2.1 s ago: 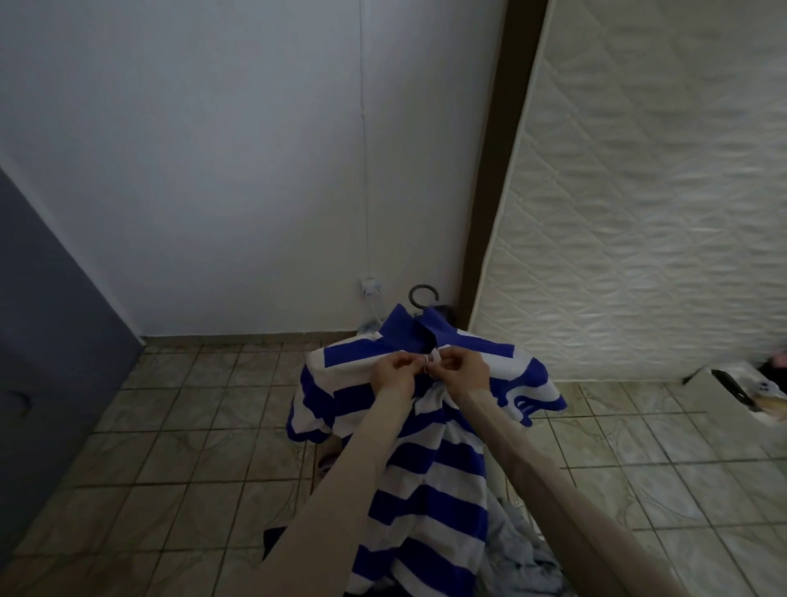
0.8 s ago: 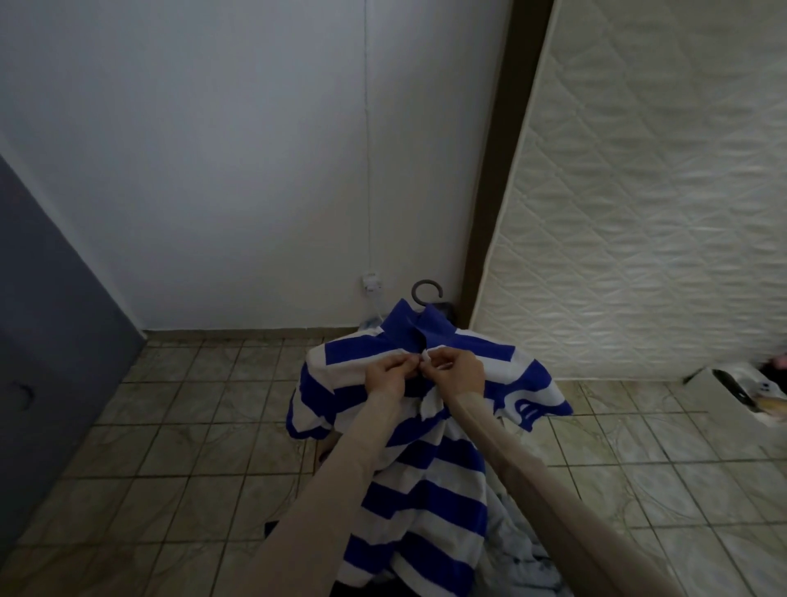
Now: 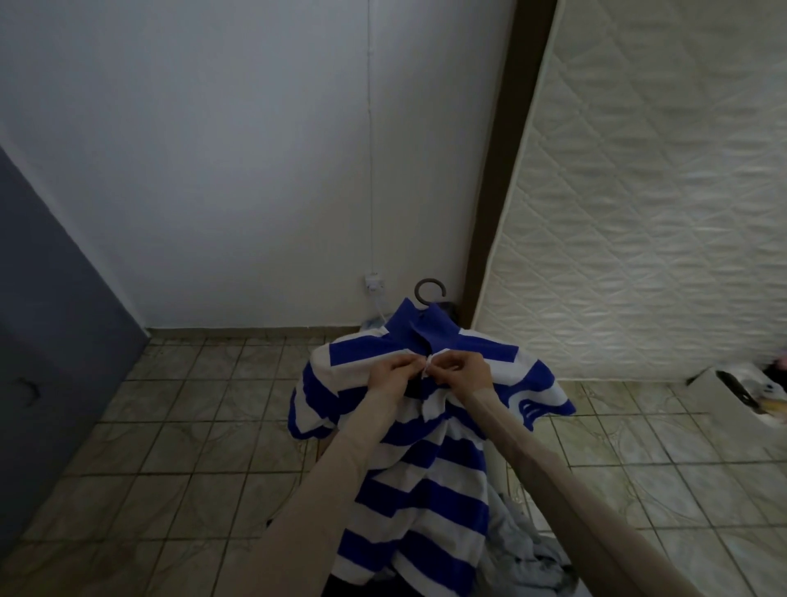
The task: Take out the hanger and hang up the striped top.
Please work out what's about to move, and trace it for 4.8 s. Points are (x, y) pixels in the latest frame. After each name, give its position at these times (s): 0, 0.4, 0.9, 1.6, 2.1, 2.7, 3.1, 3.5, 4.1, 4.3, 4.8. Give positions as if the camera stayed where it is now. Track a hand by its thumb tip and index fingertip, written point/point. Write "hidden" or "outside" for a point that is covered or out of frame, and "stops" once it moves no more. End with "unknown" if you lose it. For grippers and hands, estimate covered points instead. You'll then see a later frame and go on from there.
dark plastic hanger: (429, 304) (429, 303) (428, 304) (428, 304) (429, 305) (432, 311) (435, 319) (434, 323) (431, 329) stops
left hand: (423, 361)/(427, 361) (419, 365)/(421, 365) (413, 372)/(417, 369) (395, 357)/(400, 354) (387, 350)/(382, 323) (433, 335)/(397, 333) (448, 364)/(390, 333) (406, 333)/(393, 343) (406, 338)/(400, 343) (402, 339)/(383, 340) (395, 346)/(381, 346)
right hand: (430, 366)/(428, 365) (424, 367)/(427, 369) (430, 372)/(426, 372) (440, 349)/(439, 348) (440, 351)/(454, 329) (465, 350)/(471, 343) (477, 352)/(476, 344) (454, 350)/(464, 345) (459, 340)/(465, 341) (468, 335)/(466, 338) (454, 336)/(449, 309)

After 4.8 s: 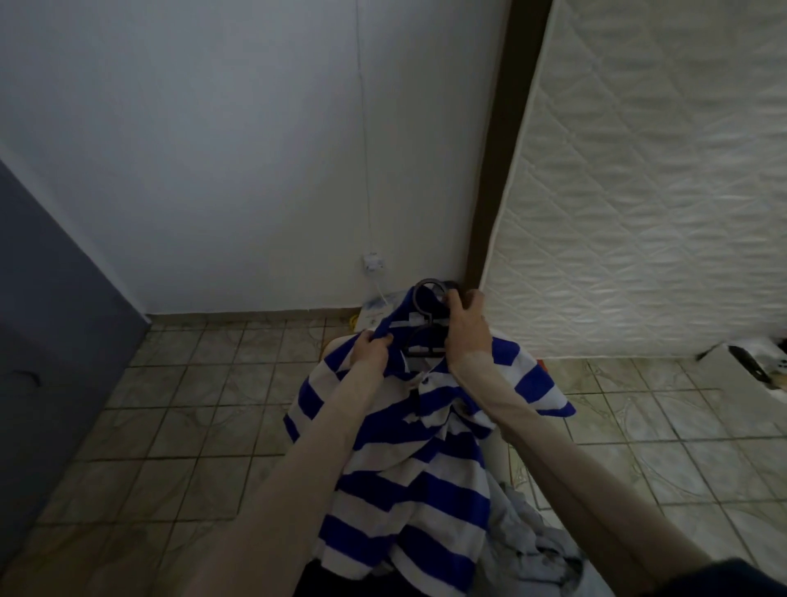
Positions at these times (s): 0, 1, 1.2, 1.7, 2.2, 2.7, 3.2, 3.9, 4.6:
blue and white striped polo shirt: (416, 437) (415, 429) (408, 412) (404, 358) (410, 341) (401, 358) (396, 376) (392, 356) (391, 351)
dark plastic hanger: (429, 322) (436, 277) (442, 239) (457, 101) (456, 36) (400, 75) (401, 167) (381, 150) (376, 100)
left hand: (389, 336)/(375, 335) (393, 297)/(380, 303) (379, 252)/(371, 268) (326, 129)/(343, 147) (313, 182)/(313, 123) (367, 138)/(347, 80) (351, 168)/(355, 145) (351, 184)/(341, 168) (336, 129)/(341, 97)
right hand: (452, 325)/(446, 295) (441, 287)/(444, 271) (444, 245)/(445, 232) (470, 98)/(469, 97) (478, 14)/(479, 34) (408, 82)/(405, 78) (465, 147)/(451, 135) (497, 124)/(497, 160) (526, 135)/(517, 154)

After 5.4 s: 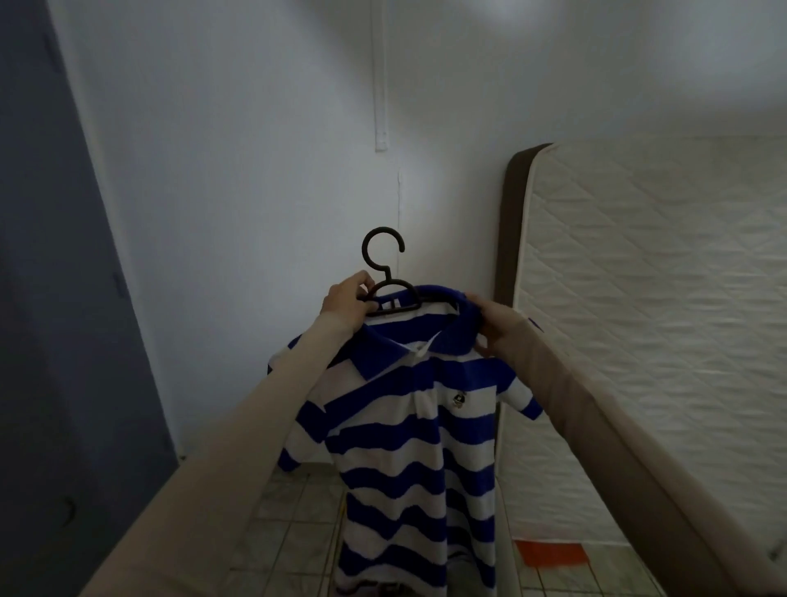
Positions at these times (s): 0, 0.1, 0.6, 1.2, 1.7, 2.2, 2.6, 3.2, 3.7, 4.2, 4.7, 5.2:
blue and white striped polo shirt: (416, 441) (418, 437) (410, 440) (412, 457) (420, 462) (415, 460) (422, 457) (406, 440) (405, 449) (421, 440) (409, 447) (415, 446)
dark plastic hanger: (390, 282) (389, 280) (404, 281) (404, 292) (423, 297) (425, 303) (429, 296) (433, 282) (433, 288) (428, 280) stops
left hand: (374, 304)/(373, 294) (374, 300)/(371, 292) (386, 300)/(387, 286) (391, 311)/(374, 296) (387, 316)/(394, 311) (380, 306)/(386, 305) (394, 320)/(389, 319) (394, 301)/(388, 301) (389, 304)/(384, 300) (378, 302)/(375, 295) (366, 308)/(373, 302) (374, 307)/(376, 298)
right hand: (458, 295)/(461, 308) (452, 301)/(460, 310) (450, 299)/(437, 285) (431, 312)/(438, 311) (435, 303)/(432, 300) (425, 311)/(423, 303) (436, 302)/(435, 301) (439, 293)/(439, 292) (450, 306)/(453, 310) (468, 279)/(464, 290) (434, 309)/(437, 278) (430, 310)/(419, 291)

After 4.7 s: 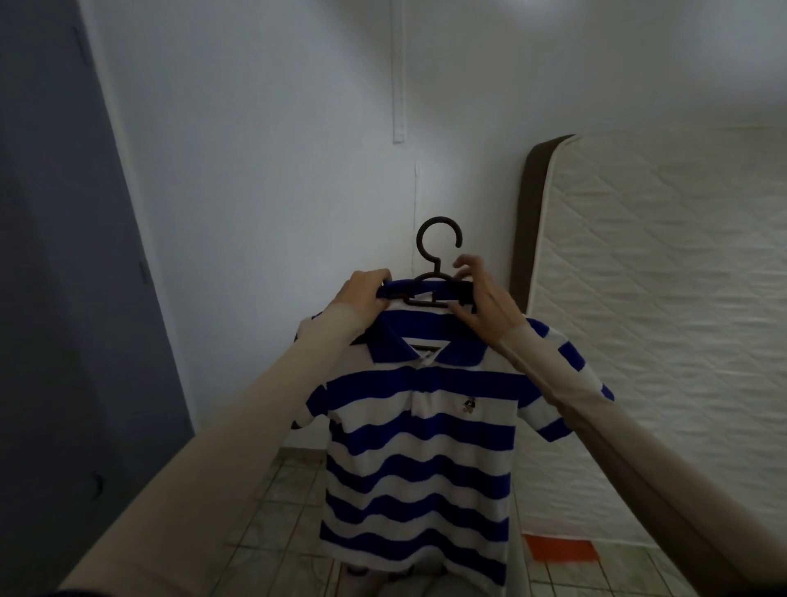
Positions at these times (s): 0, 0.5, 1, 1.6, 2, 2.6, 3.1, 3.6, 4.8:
blue and white striped polo shirt: (421, 433) (427, 433) (426, 437) (406, 432) (411, 438) (421, 427) (362, 454) (213, 548) hidden
dark plastic hanger: (437, 275) (440, 270) (443, 272) (436, 266) (417, 276) (420, 260) (318, 301) (111, 332) hidden
left hand: (381, 297)/(388, 292) (390, 297)/(392, 288) (393, 299)/(394, 290) (383, 281)/(391, 287) (387, 272)/(392, 286) (394, 278)/(386, 289) (301, 343)/(292, 300) (82, 391)/(66, 317) unknown
right hand: (449, 299)/(452, 269) (444, 300)/(434, 282) (441, 304)/(430, 285) (437, 299)/(440, 254) (424, 303)/(419, 256) (431, 292)/(440, 265) (337, 325)/(336, 281) (172, 385)/(140, 310) unknown

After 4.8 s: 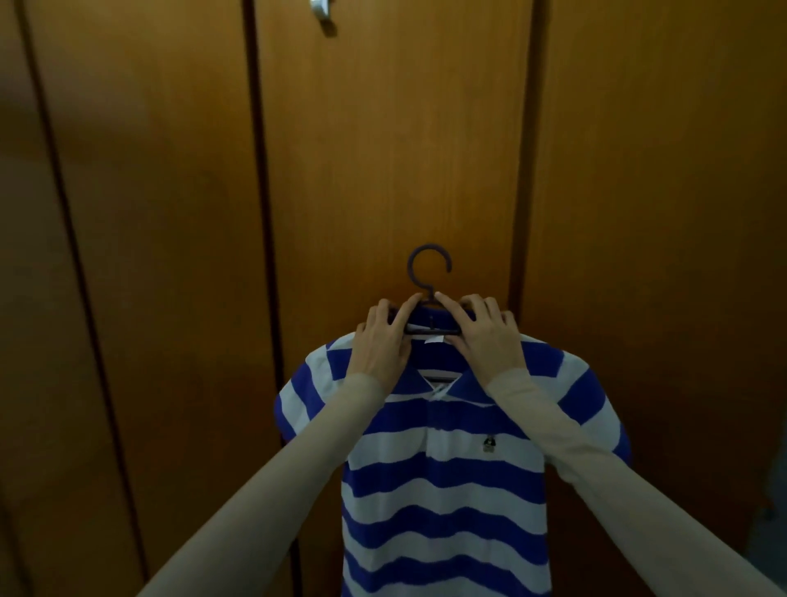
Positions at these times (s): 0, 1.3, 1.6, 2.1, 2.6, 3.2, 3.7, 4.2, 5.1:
blue and white striped polo shirt: (443, 474) (343, 206) (349, 188) (358, 206) (345, 217) (329, 224) stops
dark plastic hanger: (430, 303) (315, 47) (318, 34) (318, 59) stops
left hand: (406, 329)/(414, 286) (300, 72)/(296, 30) (304, 56)/(304, 19) (305, 84)/(301, 51) (305, 154)/(290, 120) (308, 257)/(288, 226) (269, 269)/(275, 277) (242, 283)/(249, 286) (258, 316)/(254, 313)
right hand: (448, 345)/(445, 296) (330, 70)/(319, 24) (331, 56)/(322, 14) (334, 84)/(325, 44) (345, 149)/(358, 114) (349, 256)/(353, 212) (391, 264)/(401, 256) (405, 287)/(409, 287) (407, 315)/(411, 311)

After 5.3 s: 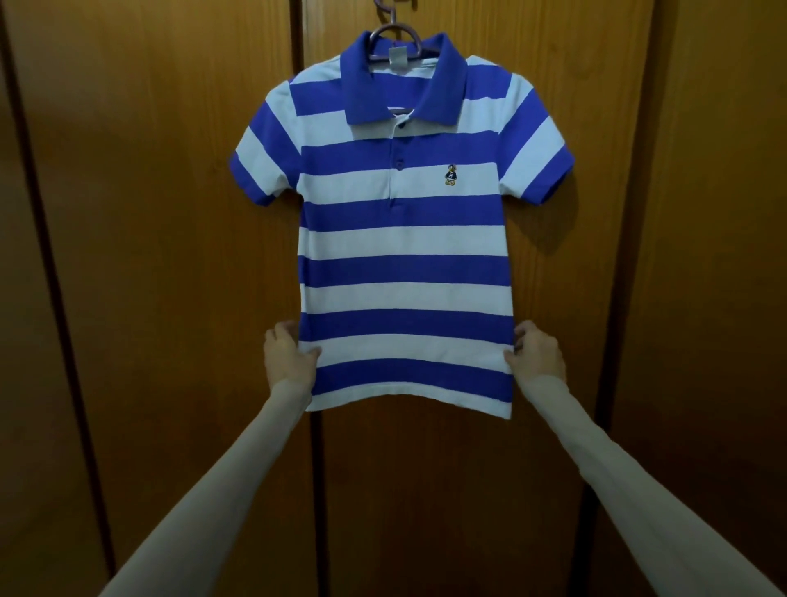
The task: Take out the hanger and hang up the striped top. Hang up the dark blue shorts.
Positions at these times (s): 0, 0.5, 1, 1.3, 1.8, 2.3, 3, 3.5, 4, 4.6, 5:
blue and white striped polo shirt: (403, 238) (390, 229) hidden hidden hidden hidden hidden hidden hidden hidden hidden
left hand: (319, 345)/(295, 323) (524, 352)/(523, 327) outside outside outside outside outside outside outside outside outside
right hand: (505, 348)/(512, 332) (641, 369)/(643, 354) outside outside unknown

